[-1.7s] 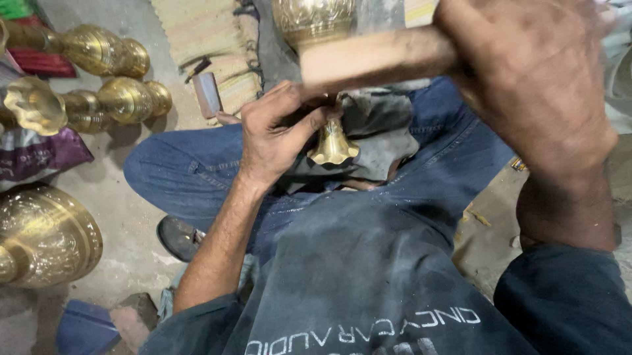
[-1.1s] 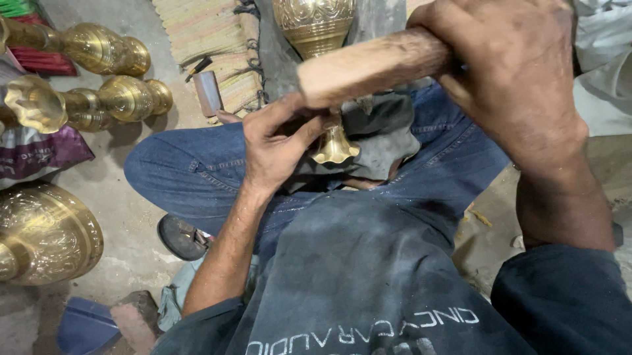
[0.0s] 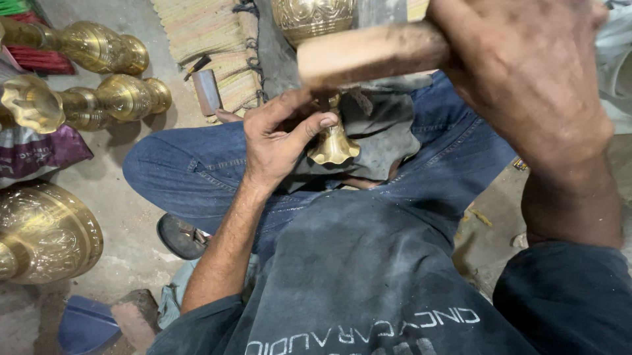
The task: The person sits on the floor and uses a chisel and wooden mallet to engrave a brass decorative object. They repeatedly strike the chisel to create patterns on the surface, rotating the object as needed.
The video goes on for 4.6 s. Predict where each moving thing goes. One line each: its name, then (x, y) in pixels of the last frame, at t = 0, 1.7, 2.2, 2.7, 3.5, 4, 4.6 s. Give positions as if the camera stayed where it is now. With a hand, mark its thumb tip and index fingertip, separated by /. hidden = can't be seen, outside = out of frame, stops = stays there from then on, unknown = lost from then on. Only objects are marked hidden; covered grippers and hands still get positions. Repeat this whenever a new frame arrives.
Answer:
wooden block mallet: (380, 54) hidden (356, 31) (393, 9) (380, 9) (371, 1) outside
dark metal chisel: (323, 102) (307, 100) (316, 96) (317, 97) (320, 96) (244, 97) (337, 93)
engraved brass vase: (317, 30) (317, 38) (312, 47) stops
left hand: (328, 118)/(317, 97) (322, 117)/(305, 91) (325, 112)/(308, 90) (323, 116)/(306, 90) (323, 115)/(310, 94) (265, 109)/(245, 87) (342, 113)/(328, 78)
right hand: (465, 57)/(456, 23) (339, 11)/(382, 16) (429, 37)/outside (447, 34)/(449, 16) (426, 34)/(430, 7) unknown

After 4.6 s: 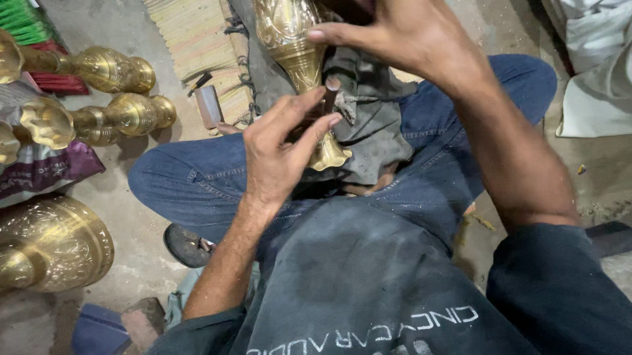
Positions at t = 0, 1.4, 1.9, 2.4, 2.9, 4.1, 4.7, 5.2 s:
wooden block mallet: (351, 8) (403, 21) (366, 53) (365, 47) (353, 36) (358, 28) (351, 42) (370, 34)
dark metal chisel: (329, 103) (329, 97) (321, 101) (318, 101) (320, 97) (315, 99) (311, 105) (300, 105)
left hand: (334, 121)/(319, 89) (330, 120)/(316, 95) (327, 118)/(310, 91) (326, 120)/(308, 95) (326, 121)/(308, 97) (324, 124)/(306, 98) (322, 127)/(304, 103) (311, 119)/(287, 96)
right hand: (330, 43)/(360, 22) (434, 52)/(429, 37) (424, 55)/(419, 27) (431, 50)/(421, 21) (421, 57)/(413, 29) (426, 52)/(428, 28) (424, 44)/(434, 22) (426, 52)/(439, 25)

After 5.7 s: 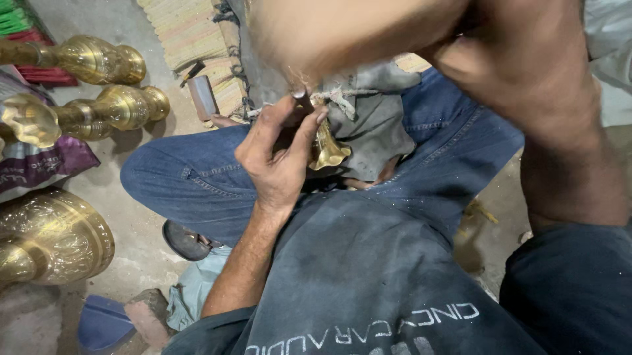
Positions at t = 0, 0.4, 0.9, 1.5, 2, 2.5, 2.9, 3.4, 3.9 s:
wooden block mallet: (355, 28) (345, 48) (355, 20) outside outside outside (351, 3) (328, 25) (335, 49)
dark metal chisel: (306, 104) (307, 106) (306, 97) (244, 108) (302, 103) (302, 106) (297, 101) (295, 105) hidden
engraved brass vase: (318, 103) (318, 103) (318, 103) (306, 38) (299, 36) (286, 19) stops
left hand: (314, 114)/(295, 98) (312, 114)/(295, 100) (313, 114)/(297, 93) (263, 114)/(245, 99) (316, 110)/(295, 88) (314, 113)/(297, 95) (306, 111)/(286, 89) (305, 115)/(283, 100) (308, 117)/(284, 101)
right hand: (441, 36)/(440, 10) (428, 51)/(445, 20) (417, 45)/(425, 12) (286, 28)/outside (299, 21)/outside (370, 13)/outside (421, 7)/outside (421, 30)/outside (422, 28)/outside

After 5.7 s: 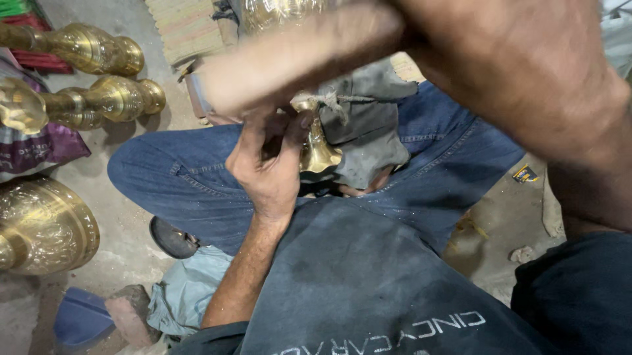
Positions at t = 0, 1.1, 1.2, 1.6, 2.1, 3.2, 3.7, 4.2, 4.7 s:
wooden block mallet: hidden (330, 58) (307, 39) (334, 58) (360, 51) (360, 51) (367, 33) (374, 13) outside
dark metal chisel: (290, 111) (291, 114) (286, 108) (297, 108) (312, 108) (309, 110) (301, 108) (243, 118) (324, 104)
engraved brass vase: (286, 18) (286, 18) (286, 18) (286, 18) (286, 18) (286, 18) (286, 18) (305, 41) (297, 47)
left hand: (298, 119)/(282, 108) (299, 121)/(280, 102) (298, 121)/(278, 103) (295, 122)/(274, 109) (319, 126)/(306, 107) (318, 125)/(306, 111) (312, 120)/(306, 109) (261, 127)/(248, 108) (329, 122)/(312, 91)

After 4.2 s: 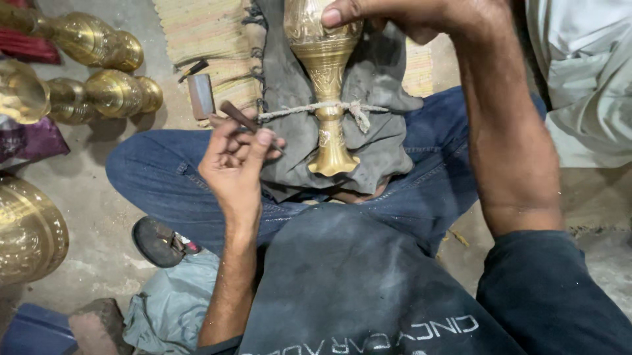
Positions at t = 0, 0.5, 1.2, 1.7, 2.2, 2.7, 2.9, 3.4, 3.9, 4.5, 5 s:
wooden block mallet: (383, 33) (391, 15) (390, 71) (396, 40) (397, 34) (383, 56) (384, 49) (395, 40) (379, 56) (363, 57) (357, 63)
dark metal chisel: (247, 121) (334, 112) (331, 112) (334, 100) (333, 101) (332, 107) (332, 104) (325, 112) (304, 114) stops
left hand: (265, 132)/(252, 112) (337, 129)/(323, 99) (332, 122)/(325, 99) (339, 126)/(326, 97) (337, 129)/(324, 102) (336, 130)/(323, 104) (334, 132)/(319, 103) (330, 136)/(317, 108) (320, 127)/(300, 102) (314, 126)/(293, 106) (315, 125)/(298, 101)
right hand: (345, 9)/(364, 14) (357, 26)/(382, 24) (457, 82)/(457, 46) (448, 71)/(448, 46) (438, 68)/(448, 31) (450, 70)/(455, 40) (453, 69)/(458, 39) (447, 75)/(446, 42) (429, 68)/(424, 36) (442, 53)/(442, 30) (442, 67)/(451, 43)

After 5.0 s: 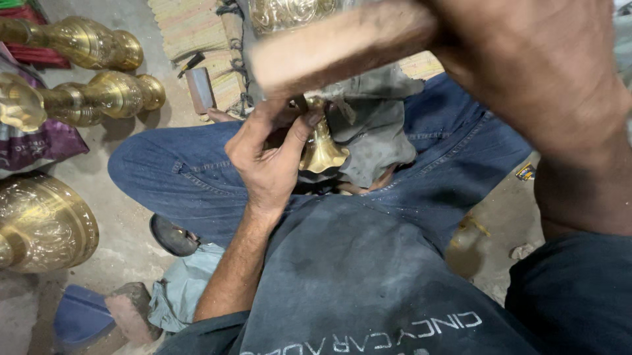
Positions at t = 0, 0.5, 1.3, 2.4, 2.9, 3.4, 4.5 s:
wooden block mallet: (351, 45) (381, 13) (318, 60) (327, 23) (320, 17) (288, 56) (268, 122)
dark metal chisel: (301, 105) (300, 95) hidden (263, 114) (272, 105) hidden hidden
left hand: (310, 115)/(291, 92) (310, 116)/(292, 93) (316, 113)/(300, 103) (289, 119)/(265, 111) (293, 113)/(271, 101) (319, 121)/(298, 115) (338, 132)/(317, 131)
right hand: (447, 43)/(456, 15) (427, 44)/(438, 21) (437, 46)/(445, 12) (410, 28)/outside (399, 35)/outside (372, 38)/outside (369, 48)/(342, 4)

